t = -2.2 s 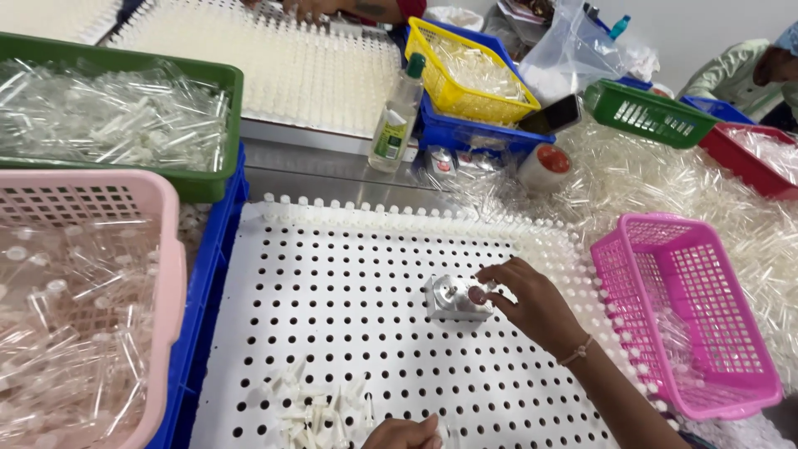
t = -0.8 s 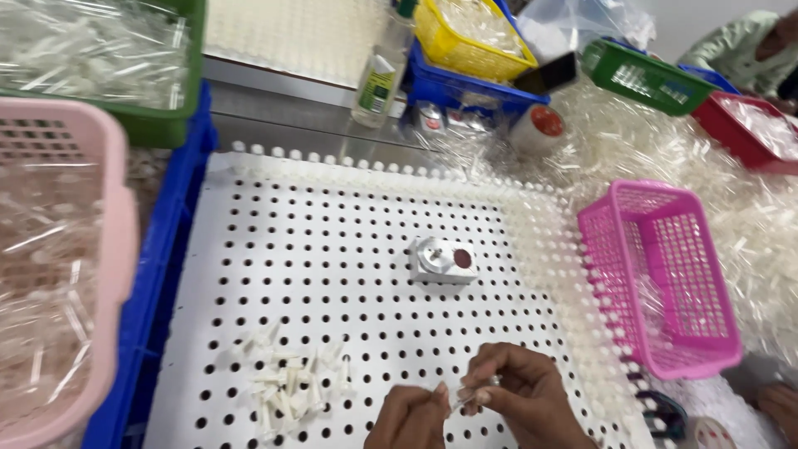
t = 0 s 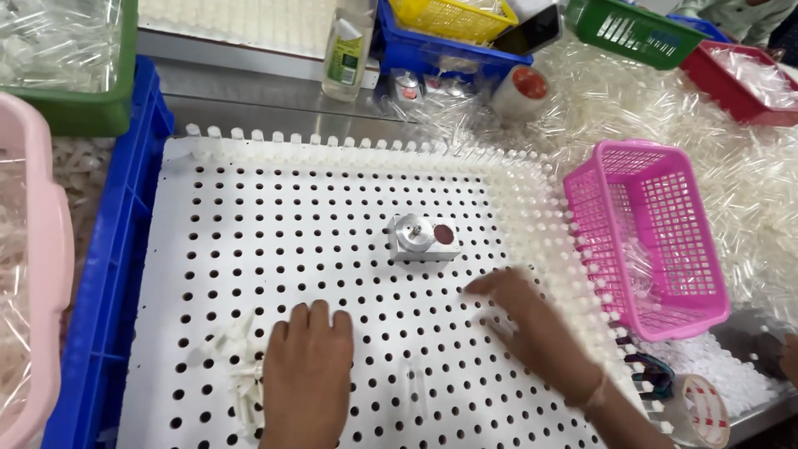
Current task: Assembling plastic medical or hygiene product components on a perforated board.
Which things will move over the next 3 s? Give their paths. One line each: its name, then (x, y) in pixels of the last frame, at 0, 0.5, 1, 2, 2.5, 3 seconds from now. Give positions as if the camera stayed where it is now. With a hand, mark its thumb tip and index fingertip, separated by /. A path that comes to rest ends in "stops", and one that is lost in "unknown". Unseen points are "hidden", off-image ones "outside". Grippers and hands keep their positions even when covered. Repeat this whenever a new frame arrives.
clear plastic tube: hidden (460, 276) (452, 231) (460, 360) (489, 394) (517, 396)
white plastic plunger cap: hidden hidden hidden (443, 368) (458, 400) (491, 401)
left hand: (323, 362)/(335, 334) (403, 410)/(401, 382) (400, 399)/(390, 406) (429, 370)/(437, 358) (443, 398)/(451, 389) (480, 398)/(487, 393)
right hand: (471, 321)/(465, 303) (463, 285)/(454, 276) (460, 239)/(452, 220) (479, 359)/(483, 346) (502, 401)/(513, 385) (523, 406)/(533, 386)

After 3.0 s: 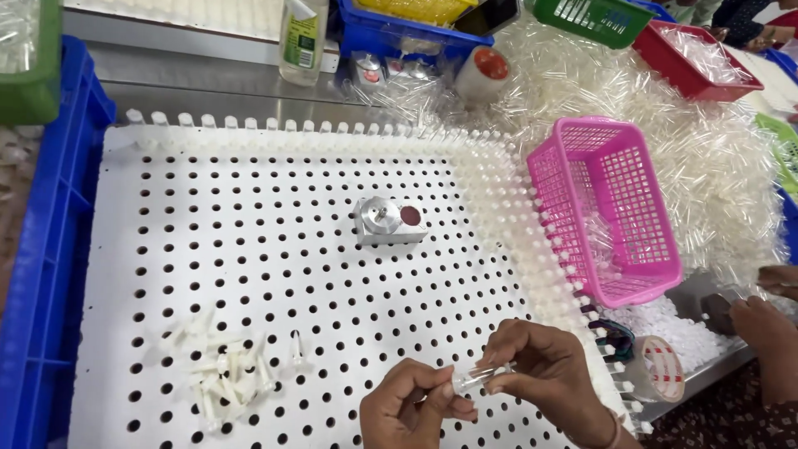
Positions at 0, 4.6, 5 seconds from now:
right hand: (490, 384)/(498, 364) (383, 352)/(372, 307) (383, 363)/(379, 316)

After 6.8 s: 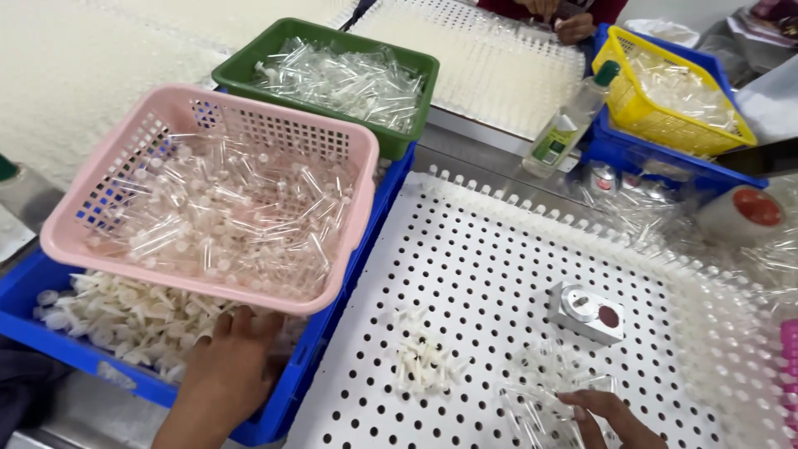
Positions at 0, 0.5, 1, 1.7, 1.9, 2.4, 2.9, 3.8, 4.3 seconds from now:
handful of white plunger caps: hidden (252, 324) (441, 358) (451, 369) (446, 370) (451, 359) stops
clear plastic tube: hidden hidden hidden hidden hidden hidden (600, 343) (629, 304) (619, 307)
left hand: (269, 370)/(275, 311) (284, 341)/(266, 321) (458, 380)/(460, 354) (449, 333)/(437, 285) (433, 331)/(429, 297) (418, 351)/(429, 322) (406, 352)/(422, 329) (492, 431)/(492, 430) (496, 431)/(494, 430)
right hand: (579, 405)/(574, 397) (582, 405)/(577, 398) (570, 412)/(563, 405) (582, 394)/(579, 375) (574, 391)/(571, 357) (559, 352)/(563, 329) (586, 348)/(589, 326) (630, 314)/(634, 293) (623, 313)/(625, 292)

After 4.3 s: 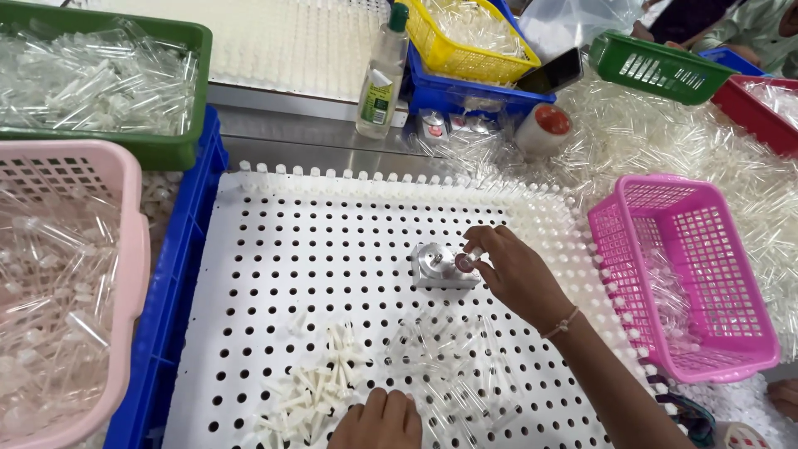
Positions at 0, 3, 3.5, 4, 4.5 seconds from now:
clear plastic tube: hidden (496, 274) (480, 261) (464, 282) (459, 394)
right hand: (475, 262)/(471, 242) (495, 289)/(492, 266) (485, 269)/(482, 252) (471, 291)/(467, 274) (469, 403)/(465, 382)

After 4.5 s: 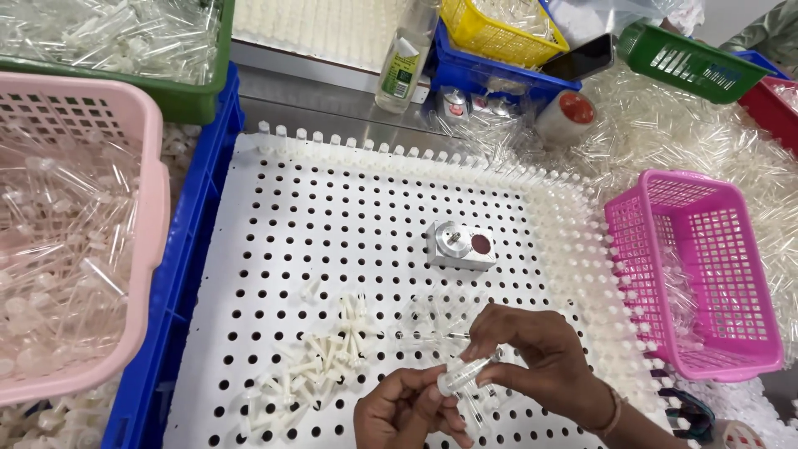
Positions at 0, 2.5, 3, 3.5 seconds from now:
clear plastic tube: hidden (553, 282) (497, 244) (492, 267)
right hand: (481, 381)/(479, 360) (547, 288)/(549, 273) (504, 250)/(500, 234) (502, 278)/(497, 257)

